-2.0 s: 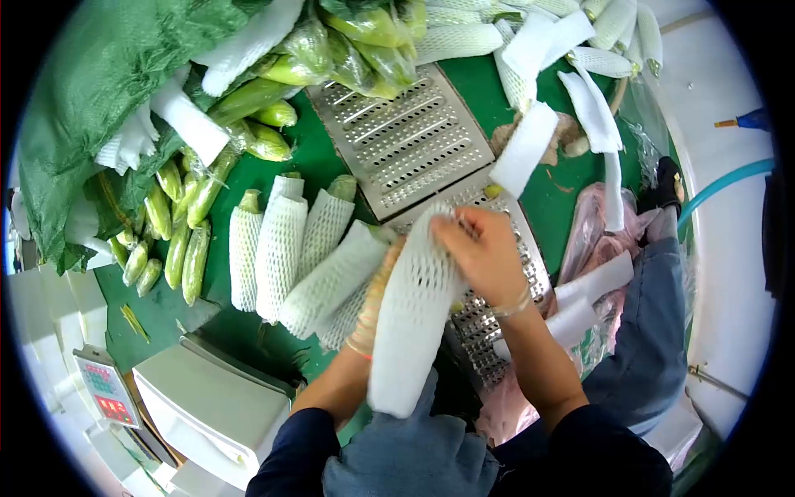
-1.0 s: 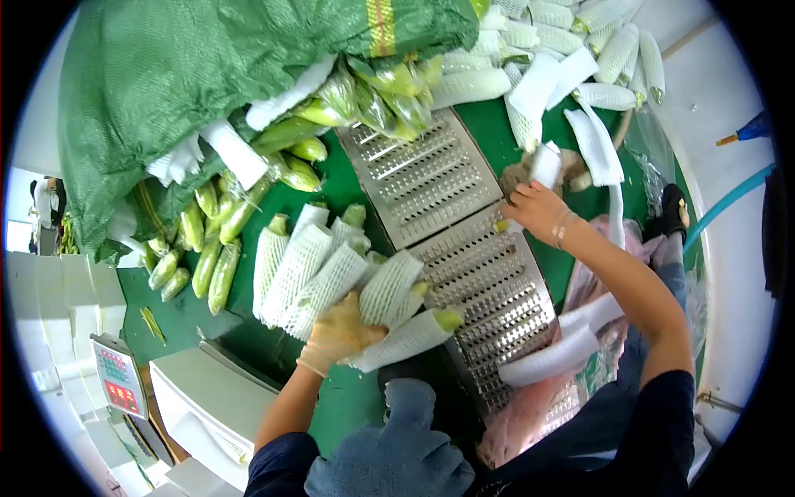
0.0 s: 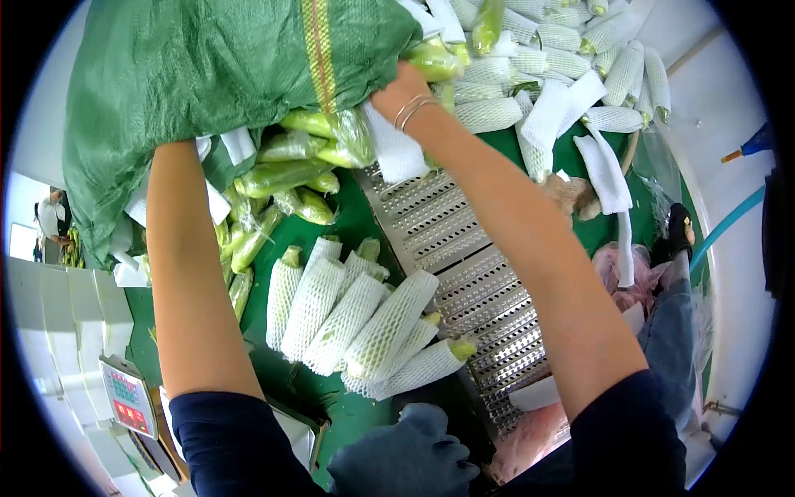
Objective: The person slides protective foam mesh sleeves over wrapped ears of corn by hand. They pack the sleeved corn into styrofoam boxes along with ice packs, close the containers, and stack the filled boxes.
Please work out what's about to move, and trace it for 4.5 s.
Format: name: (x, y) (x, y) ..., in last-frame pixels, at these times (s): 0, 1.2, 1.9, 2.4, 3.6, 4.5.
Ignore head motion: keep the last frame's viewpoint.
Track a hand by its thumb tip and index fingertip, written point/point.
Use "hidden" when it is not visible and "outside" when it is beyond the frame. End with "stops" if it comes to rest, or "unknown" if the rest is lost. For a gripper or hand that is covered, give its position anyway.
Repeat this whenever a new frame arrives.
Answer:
green woven sack: (224, 68) (135, 181) stops
ear of corn in foam mesh sleeve: (391, 323) (391, 323) (348, 369) stops
white foam mesh sleeve: (395, 143) (454, 338) (434, 357) (491, 345) (505, 303) (460, 313)
wrapped ear of corn: hidden (451, 271) (451, 271) (451, 271) hidden (461, 329)
left hand: (245, 99)/(228, 88) (362, 264)/(334, 251) (340, 323)/(334, 297) (293, 390)/(285, 379) (470, 289)/(463, 278) (447, 319)/(456, 316)
right hand: (362, 79)/(364, 70) (447, 331)/(456, 313) (358, 379)/(370, 352) (497, 309)/(499, 287) (421, 340)/(422, 337) (486, 312)/(490, 328)

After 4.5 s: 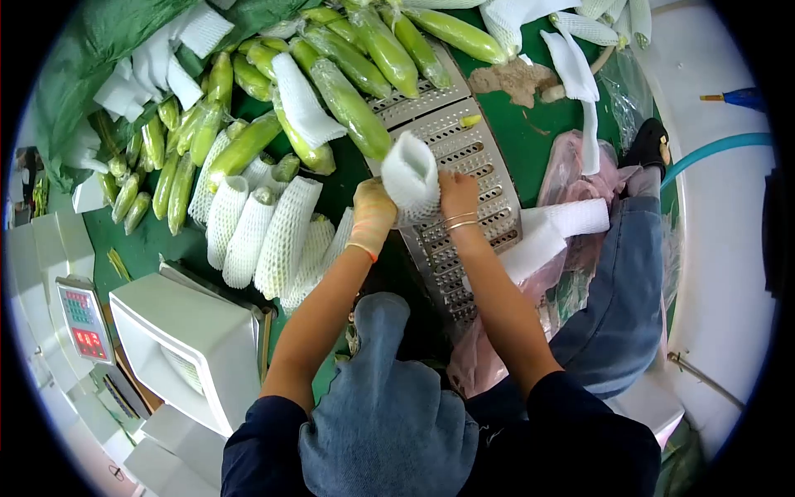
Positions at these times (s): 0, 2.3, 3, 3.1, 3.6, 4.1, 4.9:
white foam mesh sleeve: (410, 174) (238, 221) stops
wrapped ear of corn: (410, 184) (240, 234) stops
white foam mesh sleeve: (304, 102) (365, 153) (330, 238) (329, 240) (324, 245) stops
wrapped ear of corn: (350, 109) (365, 143) (332, 228) (331, 230) (326, 237) stops
white foam mesh sleeve: (522, 255) (522, 255) (509, 260) (508, 255) (357, 99) (303, 207) (346, 163)
wrapped ear of corn: (306, 139) (306, 139) (306, 139) (306, 139) (306, 139) (326, 154) (347, 162)
left hand: (396, 176)/(406, 174) (329, 142)/(342, 135) (328, 275)/(297, 242) (320, 269)/(292, 236) (281, 115)/(287, 111) (344, 176)/(349, 153) (353, 186)/(340, 169)
right hand: (438, 169)/(442, 190) (380, 145)/(383, 156) (524, 234)/(542, 214) (520, 230)/(536, 208) (318, 103)/(316, 101) (338, 149)/(362, 163) (493, 210)/(488, 185)

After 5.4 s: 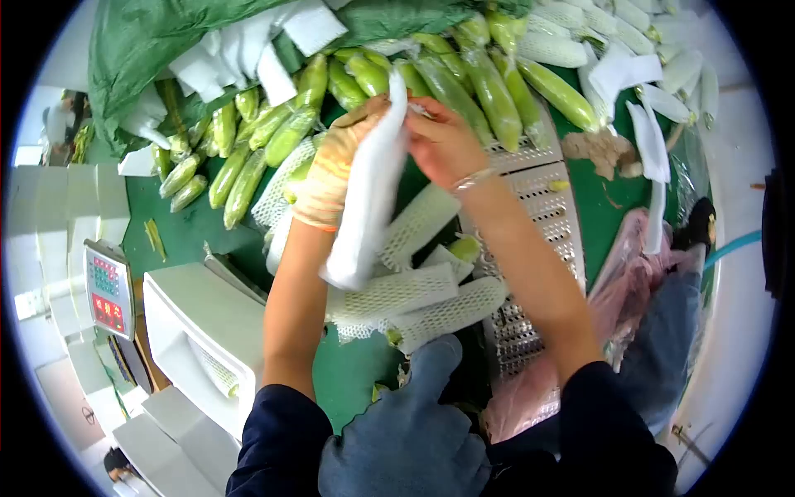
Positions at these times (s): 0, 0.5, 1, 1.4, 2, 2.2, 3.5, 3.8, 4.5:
white foam mesh sleeve: (328, 248) (328, 248) (328, 248) (312, 239) (293, 229) (335, 206) (299, 233) stops
wrapped ear of corn: (323, 258) (323, 258) (313, 254) (305, 250) (294, 244) (351, 234) (299, 233) stops
white foam mesh sleeve: (370, 186) (282, 179) (324, 87) (373, 122) (501, 245) (526, 259) stops
wrapped ear of corn: (301, 180) (346, 150) (358, 100) (368, 117) (501, 245) (526, 259) stops
white foam mesh sleeve: (650, 140) (650, 140) (650, 140) (650, 140) (650, 140) (650, 140) (504, 193) (513, 64) (481, 216)
wrapped ear of corn: hidden hidden hidden hidden (509, 101) (509, 101) (509, 101) (509, 101) (532, 185)
left hand: (388, 122)/(392, 103) (300, 177)/(290, 170) (349, 114)/(339, 94) (378, 134)/(376, 117) (328, 261)/(300, 238) (337, 216)/(356, 193) (531, 141)/(535, 127) (514, 103)/(507, 91) (528, 196)/(528, 185)
right hand: (410, 108)/(403, 100) (322, 167)/(331, 172) (387, 71)/(383, 89) (385, 148)/(394, 102) (499, 296)/(538, 253) (432, 305)/(430, 277) (582, 135)/(576, 120) (544, 97)/(535, 93) (548, 156)/(548, 164)

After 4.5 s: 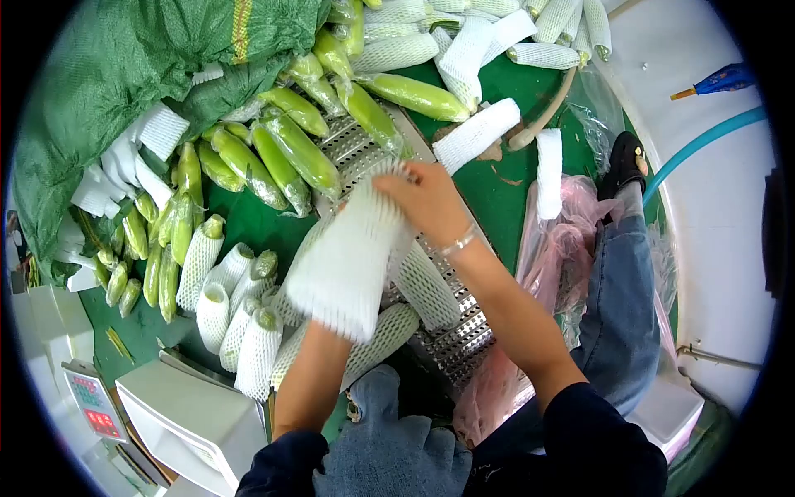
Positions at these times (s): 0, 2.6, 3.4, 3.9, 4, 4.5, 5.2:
white foam mesh sleeve: (354, 255) (361, 321) stops
wrapped ear of corn: (370, 217) (361, 321) stops
white foam mesh sleeve: (476, 135) (387, 137) (300, 280) (300, 280) (300, 280) (300, 280) hidden
wrapped ear of corn: (370, 118) (384, 145) (300, 280) (300, 280) (300, 280) (300, 280) hidden
white foam mesh sleeve: (466, 52) (466, 52) (467, 152) (445, 121) (403, 161) (393, 140) (318, 311)
wrapped ear of corn: (416, 96) (416, 96) (416, 96) (409, 101) (409, 129) (394, 139) (318, 314)
white foam mesh sleeve: (507, 34) (507, 34) (507, 34) (507, 34) (507, 34) (507, 34) (475, 58)
left hand: (387, 222)/(386, 210) (377, 166)/(373, 148) (412, 115)/(423, 109) (434, 112)/(438, 116) (421, 172)/(423, 149) (358, 136)/(361, 140) (320, 305)/(315, 290)
right hand: (382, 180)/(392, 184) (411, 150)/(412, 152) (443, 105)/(436, 103) (448, 111)/(456, 110) (447, 121)/(463, 134) (404, 148)/(398, 159) (483, 43)/(467, 30)

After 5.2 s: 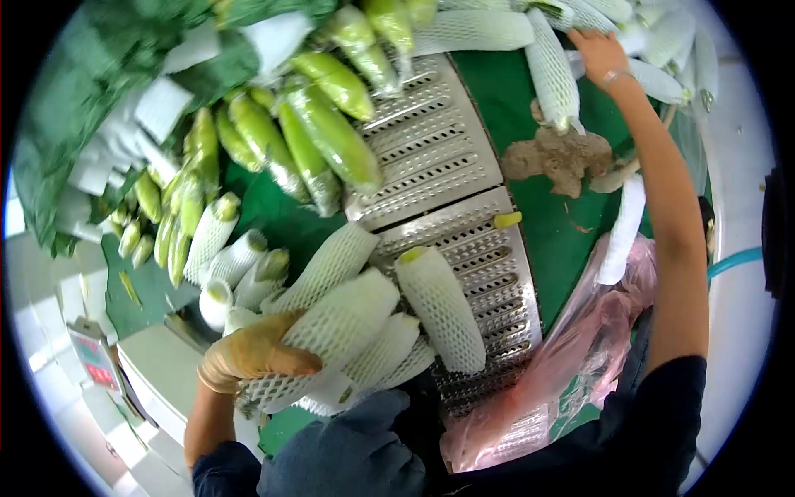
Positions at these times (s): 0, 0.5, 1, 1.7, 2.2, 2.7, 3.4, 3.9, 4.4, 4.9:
white foam mesh sleeve: (325, 335) (372, 277) (372, 277) (372, 277) (372, 277) (372, 277) (372, 277) (372, 277) (372, 277) hidden
wrapped ear of corn: (325, 335) (369, 276) (369, 276) (369, 276) (369, 276) (369, 276) (369, 276) (369, 276) (369, 276) hidden
white foam mesh sleeve: (578, 62) (359, 346) (390, 180) (413, 200) (391, 156) (307, 376) (296, 371) stops
wrapped ear of corn: (335, 137) (335, 137) (335, 137) (387, 176) (390, 153) (312, 375) (304, 370) stops
white foam mesh sleeve: (621, 230) (621, 230) (621, 230) (621, 230) (621, 230) (629, 235) (262, 138) (247, 261) (300, 196) (184, 221)
wrapped ear of corn: (308, 155) (308, 155) (308, 155) (308, 155) (308, 155) (308, 155) (308, 155) (256, 233) (298, 200) (227, 205)
left hand: (321, 361)/(323, 323) (342, 278)/(355, 250) (347, 153)/(336, 152) (379, 182)/(386, 160) (370, 172)/(385, 144) (281, 408)/(272, 365) (235, 156)/(247, 146) (277, 239)/(274, 216) (271, 181)/(274, 187) (166, 258)/(164, 214)
right hand: (589, 46)/(572, 24) (383, 231)/(369, 209) (375, 152)/(377, 158) (390, 127)/(410, 146) (435, 213)/(440, 210) (650, 187)/(665, 163) (287, 133)/(284, 137) (254, 218)/(280, 222) (313, 186)/(330, 168) (205, 241)/(234, 198)

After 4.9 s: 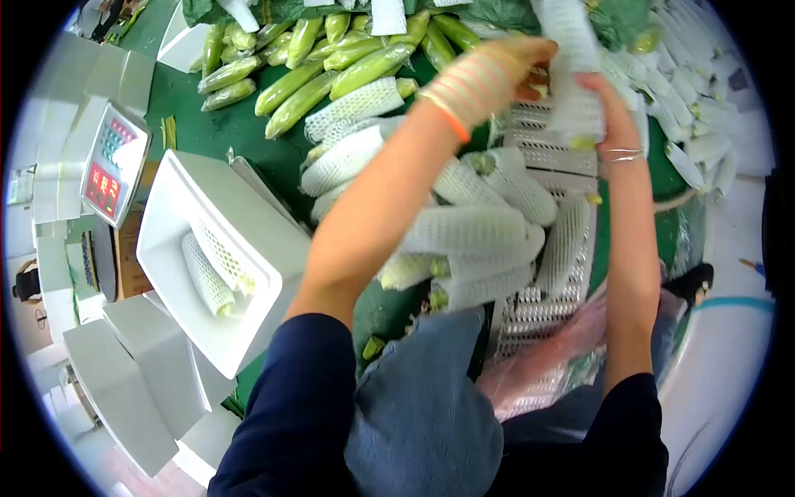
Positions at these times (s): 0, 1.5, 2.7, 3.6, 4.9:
white foam mesh sleeve: (571, 68) (507, 167) (188, 204) (210, 219) (210, 219)
wrapped ear of corn: (574, 81) (505, 166) (187, 205) (211, 222) (211, 222)
ear of corn in foam mesh sleeve: hidden (429, 153) (179, 263) (188, 277) (188, 277)
ear of corn in foam mesh sleeve: hidden hidden (323, 185) (338, 166) (221, 330)
left hand: (525, 67)/(538, 51) (448, 162)/(446, 161) (180, 260)/(164, 272) (125, 343)/(115, 317) (239, 375)/(220, 362)
right hand: (580, 84)/(567, 81) (501, 198)/(508, 165) (185, 237)/(188, 209) (350, 209)/(341, 185) (231, 349)/(224, 312)

